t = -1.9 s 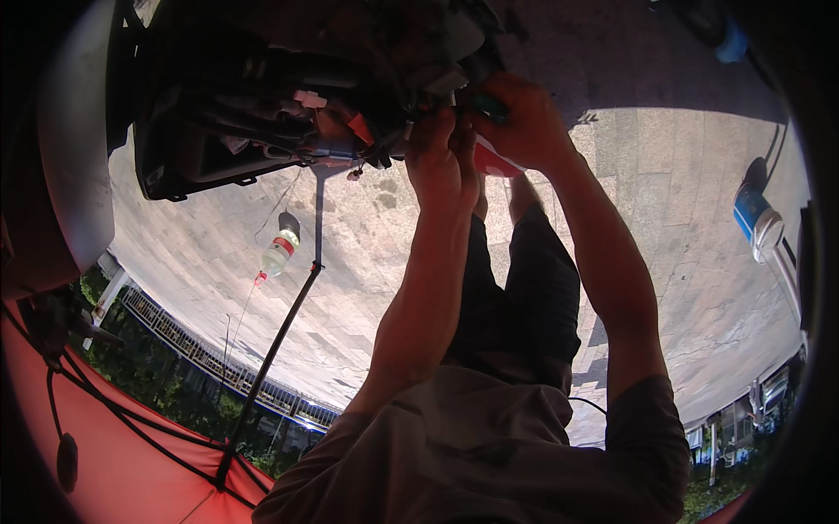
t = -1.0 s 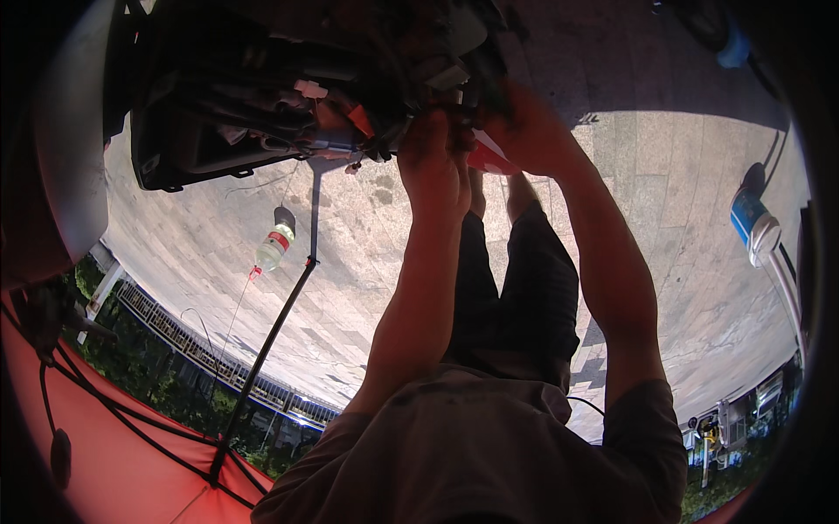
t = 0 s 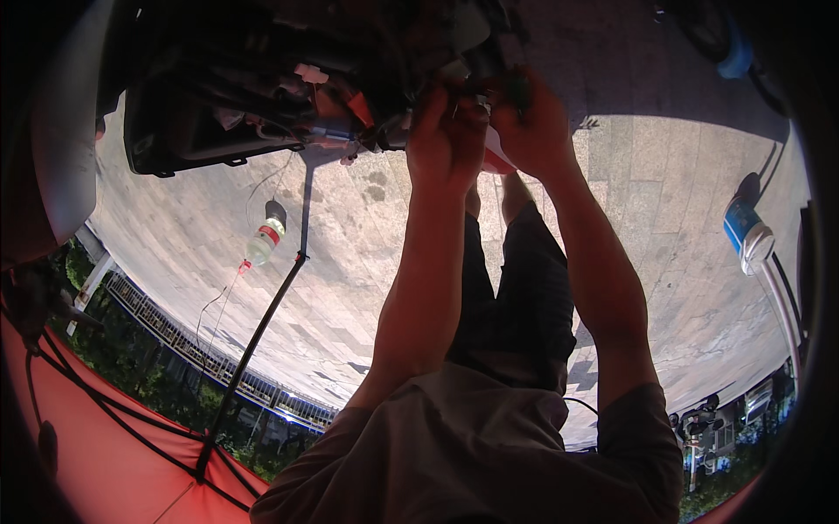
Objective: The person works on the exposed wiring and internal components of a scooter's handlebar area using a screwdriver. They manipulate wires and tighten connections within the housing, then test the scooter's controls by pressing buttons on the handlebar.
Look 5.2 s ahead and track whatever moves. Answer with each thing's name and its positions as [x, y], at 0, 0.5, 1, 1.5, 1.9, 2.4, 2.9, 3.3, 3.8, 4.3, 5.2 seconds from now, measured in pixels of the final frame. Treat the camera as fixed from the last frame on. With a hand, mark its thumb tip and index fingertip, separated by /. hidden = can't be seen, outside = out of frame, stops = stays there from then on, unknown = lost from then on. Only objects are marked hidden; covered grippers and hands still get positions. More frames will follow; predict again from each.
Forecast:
green-handled screwdriver: [516, 90] [522, 95] [517, 83] [508, 96] [514, 78] [513, 90] [515, 94] [513, 114] [503, 111] [509, 114] [518, 115]
left hand: [431, 89]/[438, 74] [429, 97]/[439, 77] [437, 95]/[436, 74] [440, 106]/[450, 87] [435, 87]/[449, 72] [425, 91]/[448, 76] [422, 93]/[436, 78] [446, 114]/[445, 95] [460, 140]/[449, 112] [461, 145]/[449, 119] [461, 125]/[461, 111]
right hand: [500, 101]/[500, 83] [491, 106]/[489, 95] [494, 90]/[501, 80] [486, 106]/[493, 91] [490, 87]/[495, 75] [483, 101]/[488, 91] [483, 106]/[485, 100] [481, 125]/[480, 117] [477, 132]/[468, 127] [483, 137]/[472, 122] [491, 125]/[484, 117]

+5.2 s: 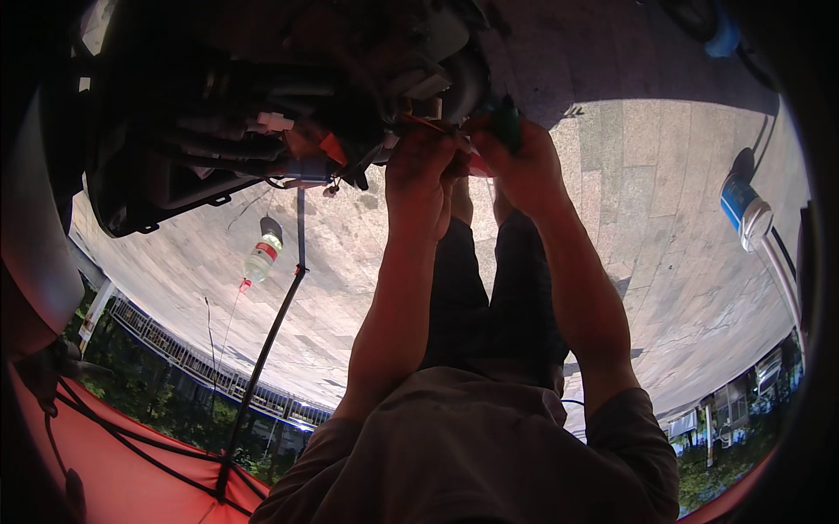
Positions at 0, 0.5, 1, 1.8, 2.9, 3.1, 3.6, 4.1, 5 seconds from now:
green-handled screwdriver: [505, 124] [510, 137] [510, 130] [516, 123] [478, 113] [468, 119] [456, 127] [438, 126] [450, 121]
white wire connector with blue dot: [460, 136] [465, 130] [463, 125] [461, 125] [450, 144] [447, 151] [432, 162] [423, 162] [417, 152]
left hand: [446, 141]/[445, 126] [450, 131]/[451, 114] [454, 128]/[457, 112] [445, 124]/[450, 107] [457, 160]/[442, 137] [449, 164]/[435, 137] [428, 171]/[426, 147] [420, 174]/[418, 151] [416, 162]/[413, 144]
right hand: [478, 138]/[470, 129] [481, 130]/[484, 119] [481, 127]/[483, 113] [474, 138]/[478, 114] [462, 136]/[459, 130] [453, 139]/[450, 131] [449, 158]/[442, 145] [428, 158]/[432, 151] [430, 140]/[430, 134]

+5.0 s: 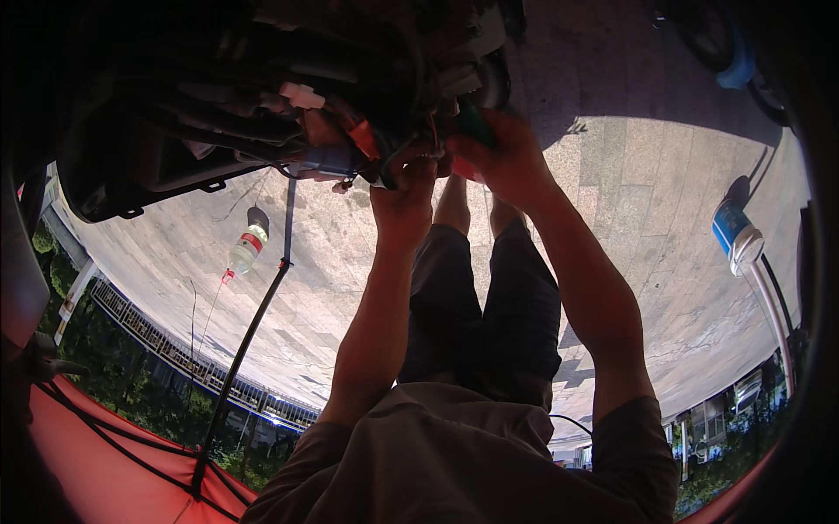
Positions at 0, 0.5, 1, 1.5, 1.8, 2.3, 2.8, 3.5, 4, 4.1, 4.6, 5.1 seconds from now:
green-handled screwdriver: [475, 124] [474, 136] [476, 137] [477, 128] [493, 112] [532, 148] [598, 185] [587, 190] [580, 214] [576, 217] [567, 207] [581, 201]
white wire connector with blue dot: [435, 153] [437, 158] [443, 153] [447, 153] [457, 157] [473, 163] [487, 153] [495, 151] [484, 139] [478, 138] [472, 138] [478, 140]
left hand: [432, 163]/[431, 144] [434, 169]/[430, 148] [442, 167]/[436, 150] [446, 163]/[439, 150] [457, 165]/[453, 150] [465, 165]/[467, 142] [472, 158]/[478, 129] [481, 160]/[480, 124] [455, 140]/[482, 126] [451, 138]/[478, 123] [443, 137]/[476, 121] [446, 139]/[481, 117]
right hand: [452, 142]/[451, 135] [448, 153]/[447, 142] [454, 150]/[459, 142] [455, 142]/[457, 132] [472, 130]/[475, 120] [532, 168]/[528, 138] [580, 221]/[599, 161] [578, 200]/[576, 156] [545, 216]/[568, 177] [543, 217]/[569, 183] [536, 207]/[562, 173] [547, 205]/[575, 165]

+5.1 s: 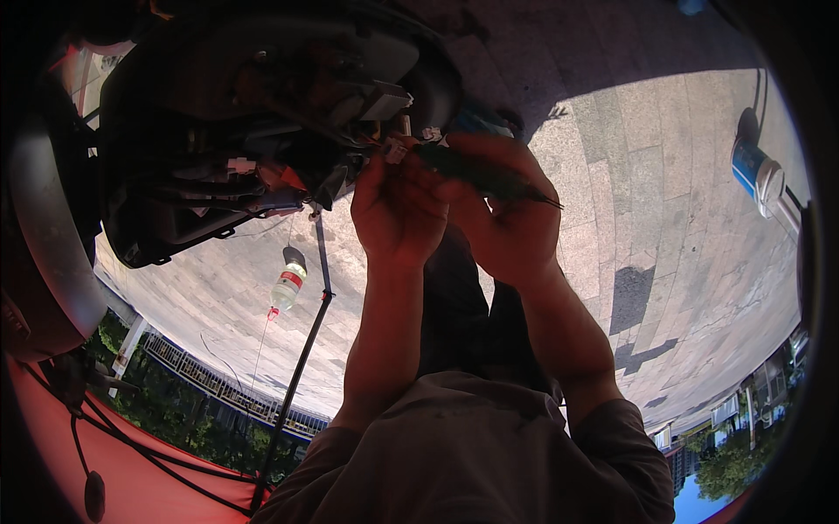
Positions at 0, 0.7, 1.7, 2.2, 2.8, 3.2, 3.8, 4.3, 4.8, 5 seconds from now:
green-handled screwdriver: [480, 174] [544, 184] [473, 178] [467, 179] [452, 183] [448, 185] [467, 177] [465, 188] [480, 172] [485, 167]
white wire connector with blue dot: [396, 151] [384, 154] [381, 155] [389, 155] [391, 155] [392, 157] [409, 161] [411, 151] [414, 144] [420, 140]
left hand: [369, 158]/[392, 131] [362, 155]/[383, 137] [363, 159]/[375, 155] [364, 160]/[387, 133] [366, 162]/[389, 132] [368, 163]/[389, 137] [389, 164]/[401, 148] [400, 160]/[411, 146] [410, 153]/[418, 134] [409, 154]/[417, 135]
right hand: [451, 188]/[457, 145] [517, 202]/[490, 146] [436, 191]/[446, 153] [434, 190]/[443, 154] [435, 190]/[435, 156] [431, 189]/[429, 154] [441, 186]/[443, 158] [446, 183]/[442, 161] [431, 166]/[436, 147] [432, 160]/[436, 143]

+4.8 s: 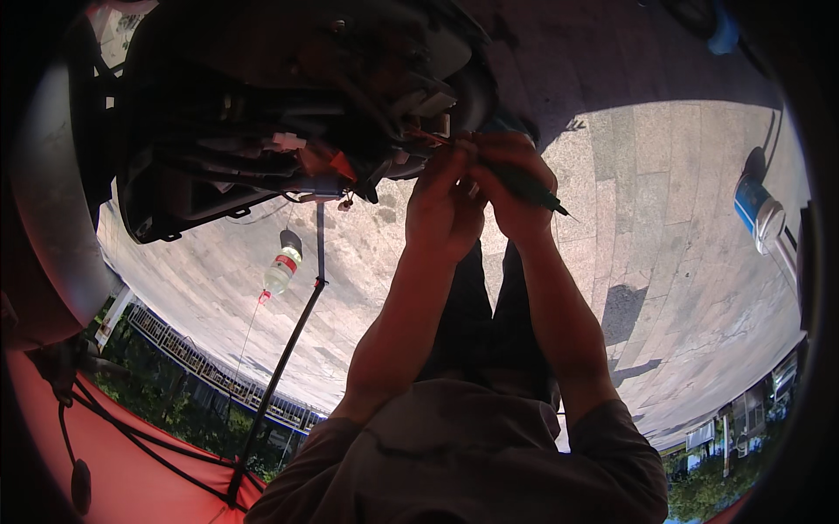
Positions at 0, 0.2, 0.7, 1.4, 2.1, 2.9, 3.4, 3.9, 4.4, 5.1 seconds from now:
green-handled screwdriver: [522, 183] [526, 179] [521, 139] [503, 126] [494, 124] [501, 130] [503, 126] [503, 134] stops
white wire connector with blue dot: [459, 145] [464, 142] [468, 133] [447, 134] [445, 136] [447, 135] [451, 136] stops
left hand: [453, 154]/[461, 136] [452, 155]/[459, 136] [449, 137]/[451, 125] [428, 131]/[420, 132] [431, 135]/[422, 134] [429, 136]/[422, 134] [438, 137]/[433, 135] [433, 145]/[427, 140] [432, 143]/[429, 138] [435, 139]/[433, 135]
right hand: [474, 171]/[483, 153] [473, 164]/[481, 148] [484, 137]/[485, 123] [458, 137]/[458, 122] [454, 138]/[451, 122] [457, 137]/[457, 123] [462, 136]/[460, 124] [461, 144]/[457, 127] [486, 145]/[477, 125] [465, 143]/[463, 127]

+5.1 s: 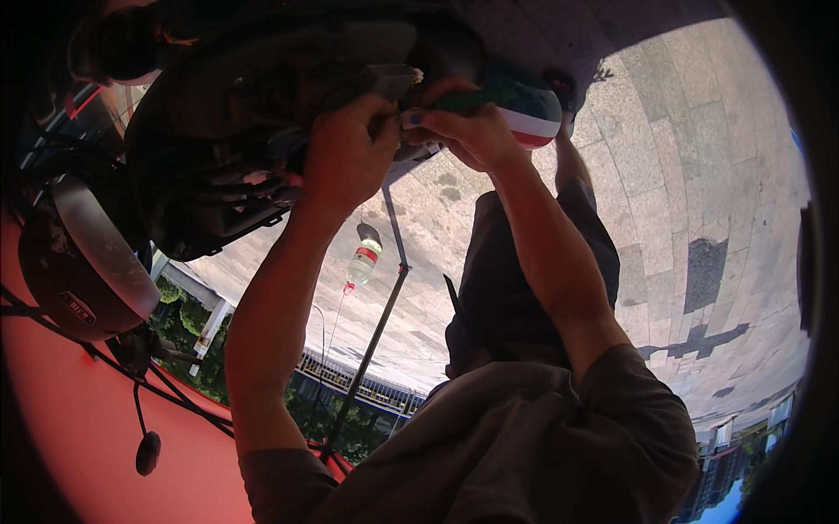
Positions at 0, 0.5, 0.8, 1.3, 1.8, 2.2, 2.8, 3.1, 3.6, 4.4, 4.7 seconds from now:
green-handled screwdriver: [465, 100] [462, 101] [464, 99] [469, 104] [467, 103] [489, 101] [503, 117] [534, 124] [487, 150] [472, 154] [467, 156]
white wire connector with blue dot: [412, 119] [406, 124] [407, 123] [410, 124] [410, 125] [428, 117] [429, 121] [429, 103] [433, 112] [421, 119] [418, 118]
small white mating wire plug: hidden hidden hidden hidden hidden hidden hidden hidden [458, 104] [446, 118] [439, 119]
left hand: [394, 122]/[395, 118] [383, 128]/[381, 132] [382, 130]/[380, 134] [388, 130]/[389, 132] [389, 130]/[388, 127] [364, 147]/[367, 137] [420, 131]/[433, 120] [407, 126]/[420, 112] [416, 119]/[416, 106] [407, 124]/[411, 121] [405, 122]/[410, 116]
right hand: [427, 116]/[424, 101] [420, 121]/[417, 105] [420, 120]/[415, 104] [442, 121]/[430, 102] [427, 124]/[426, 103] [448, 117]/[448, 98] [456, 133]/[458, 109] [506, 129]/[500, 110] [467, 108]/[459, 93] [453, 131]/[450, 108] [446, 132]/[444, 110]

